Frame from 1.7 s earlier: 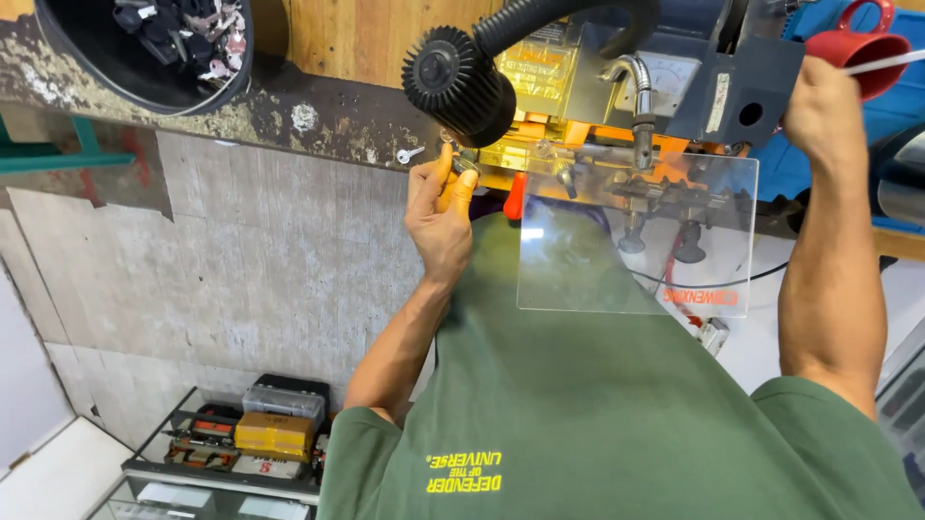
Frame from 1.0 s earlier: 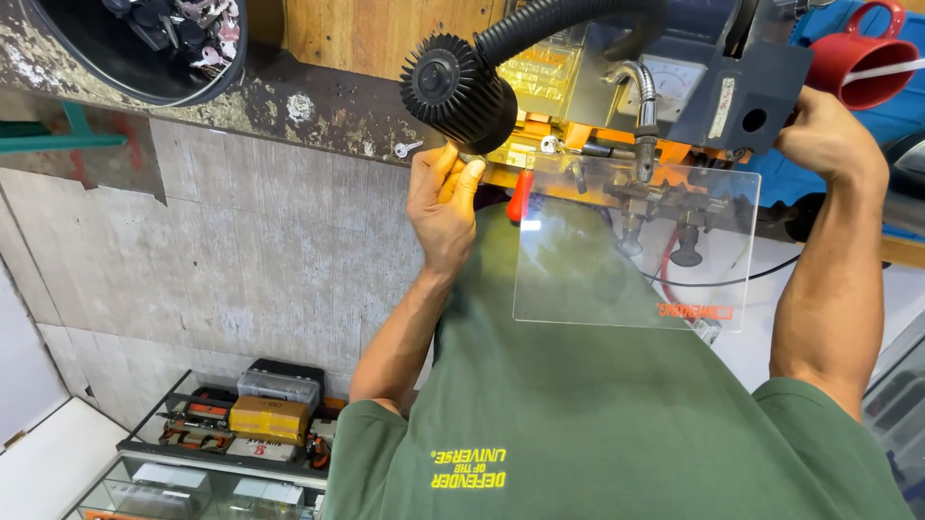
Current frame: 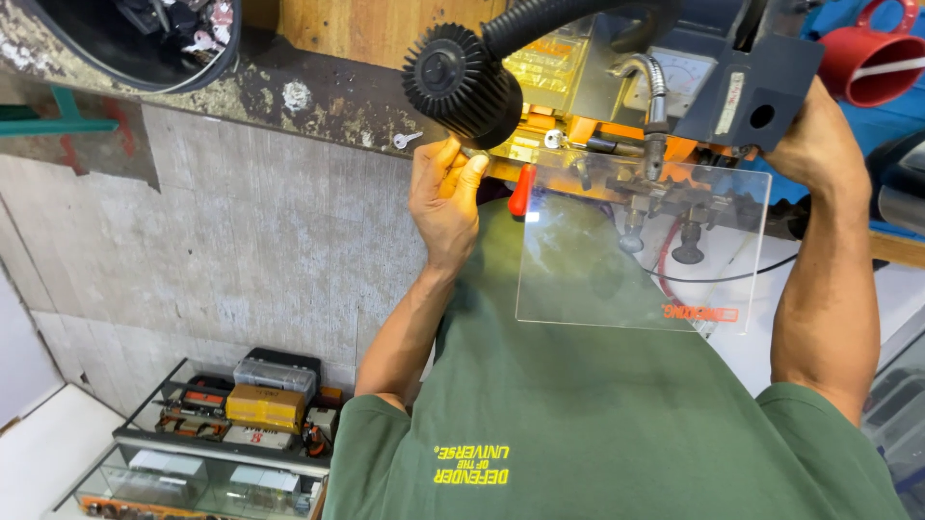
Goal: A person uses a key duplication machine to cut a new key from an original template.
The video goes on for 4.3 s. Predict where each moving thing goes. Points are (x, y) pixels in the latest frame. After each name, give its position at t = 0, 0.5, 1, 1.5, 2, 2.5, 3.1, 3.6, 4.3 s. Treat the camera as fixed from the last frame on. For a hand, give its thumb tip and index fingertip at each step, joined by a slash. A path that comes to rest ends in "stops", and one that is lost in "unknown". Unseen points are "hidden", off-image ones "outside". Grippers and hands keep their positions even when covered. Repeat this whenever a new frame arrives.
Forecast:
left hand: (481, 159)/(459, 138) (480, 160)/(459, 138) (480, 159)/(449, 132) (481, 159)/(459, 149) stops
right hand: (755, 133)/(765, 90) (756, 131)/(772, 78) (737, 137)/(757, 76) (760, 139)/(759, 107) (765, 136)/(755, 126) (766, 119)/(750, 126) (769, 123)/(749, 107) (766, 130)/(746, 113) (755, 117)/(743, 114)

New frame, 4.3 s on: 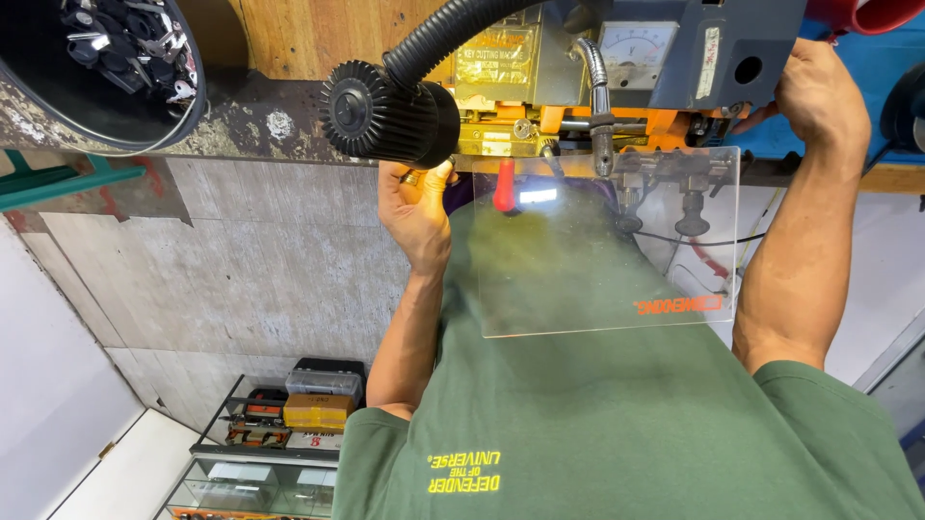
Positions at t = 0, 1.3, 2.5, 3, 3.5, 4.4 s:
right hand: (750, 64)/(735, 63) (769, 53)/(735, 53) (755, 58)/(732, 62) (756, 64)/(738, 66) (764, 53)/(737, 50) (765, 61)/(733, 58)

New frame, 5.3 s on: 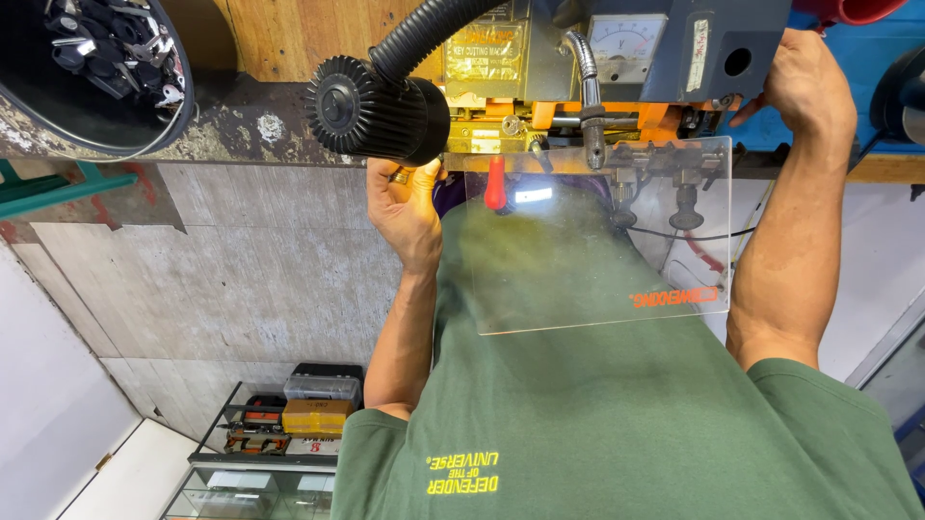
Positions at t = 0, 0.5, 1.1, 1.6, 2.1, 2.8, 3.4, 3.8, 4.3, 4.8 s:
key machine clamp carriage with red handle: (484, 139) (484, 139) (483, 139) (483, 139) (484, 141) (463, 149) (445, 153) (450, 150) stops
left hand: (432, 159)/(412, 165) (431, 159)/(413, 165) (431, 156)/(412, 160) (432, 160)/(413, 165) (432, 161)/(414, 167) (427, 160)/(400, 149) stops
right hand: (748, 59)/(724, 64) (747, 56)/(726, 64) (749, 57)/(729, 72) (749, 61)/(737, 78) (751, 59)/(740, 79) (736, 66)/(727, 68) (733, 59)/(725, 66) (742, 62)/(734, 65) (749, 63)/(741, 61) (753, 64)/(747, 58)

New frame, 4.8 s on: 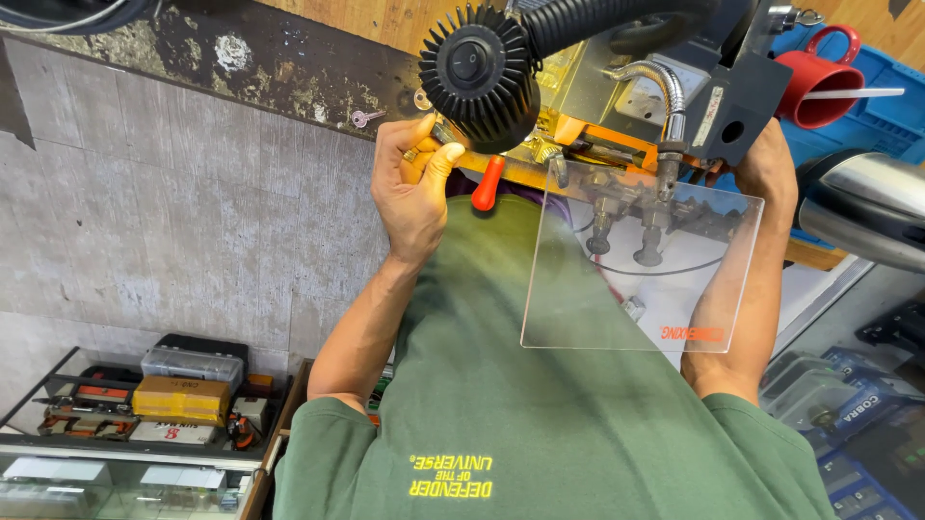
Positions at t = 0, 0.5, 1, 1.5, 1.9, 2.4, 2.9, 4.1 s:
key machine clamp carriage with red handle: (494, 142) (497, 140) (498, 140) (497, 142) (496, 143) (487, 145) (474, 149) (495, 146)
right hand: (727, 137)/(723, 130) (728, 140)/(726, 131) (727, 143)/(725, 131) (725, 146)/(724, 131) (723, 148)/(722, 132) (721, 150)/(718, 132) (721, 151)/(714, 133) (711, 168)/(719, 144)

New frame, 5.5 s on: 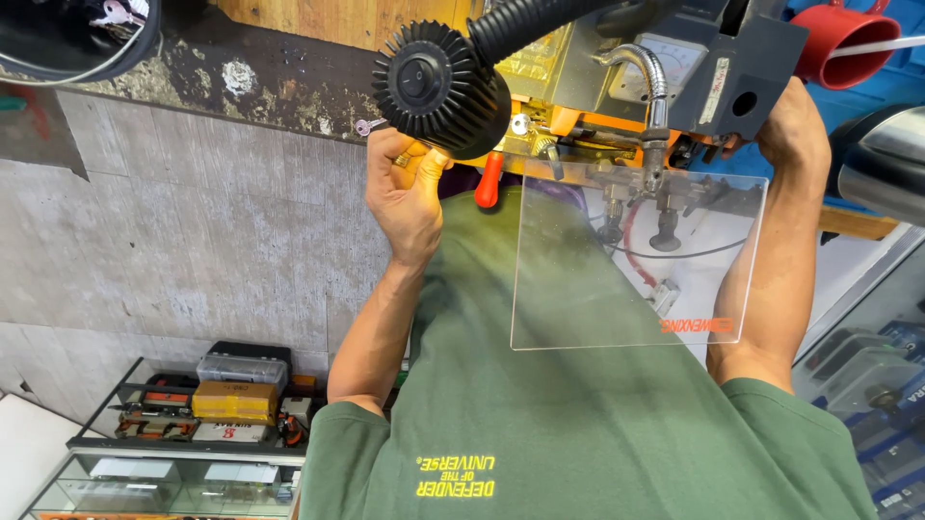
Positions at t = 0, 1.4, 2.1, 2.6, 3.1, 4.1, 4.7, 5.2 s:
right hand: (741, 102)/(727, 107) (756, 132)/(750, 124) (751, 126)/(746, 116) (746, 118)/(741, 108) (743, 108)/(738, 98) (725, 123)/(718, 113) (720, 119)/(711, 109) (716, 113)/(707, 103)

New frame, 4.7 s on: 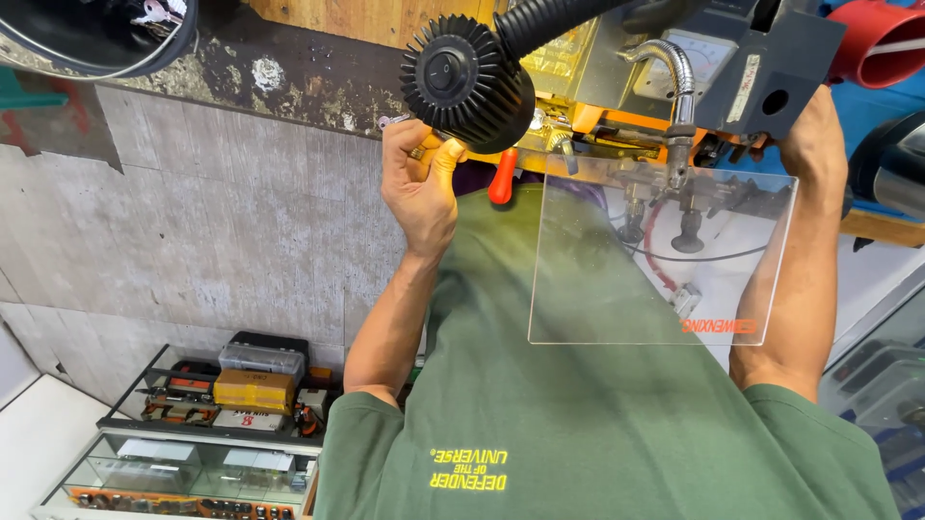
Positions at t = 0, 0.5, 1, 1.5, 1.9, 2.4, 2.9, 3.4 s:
left hand: (455, 139)/(432, 127) (456, 139)/(434, 126) (458, 137)/(440, 131) (461, 135)/(444, 133) (463, 141)/(447, 142) stops
right hand: (745, 117)/(737, 107) (741, 111)/(732, 100) (752, 111)/(742, 100) (765, 103)/(753, 91) (766, 122)/(776, 70) (766, 122)/(771, 77) (756, 104)/(757, 97) (780, 107)/(770, 73)

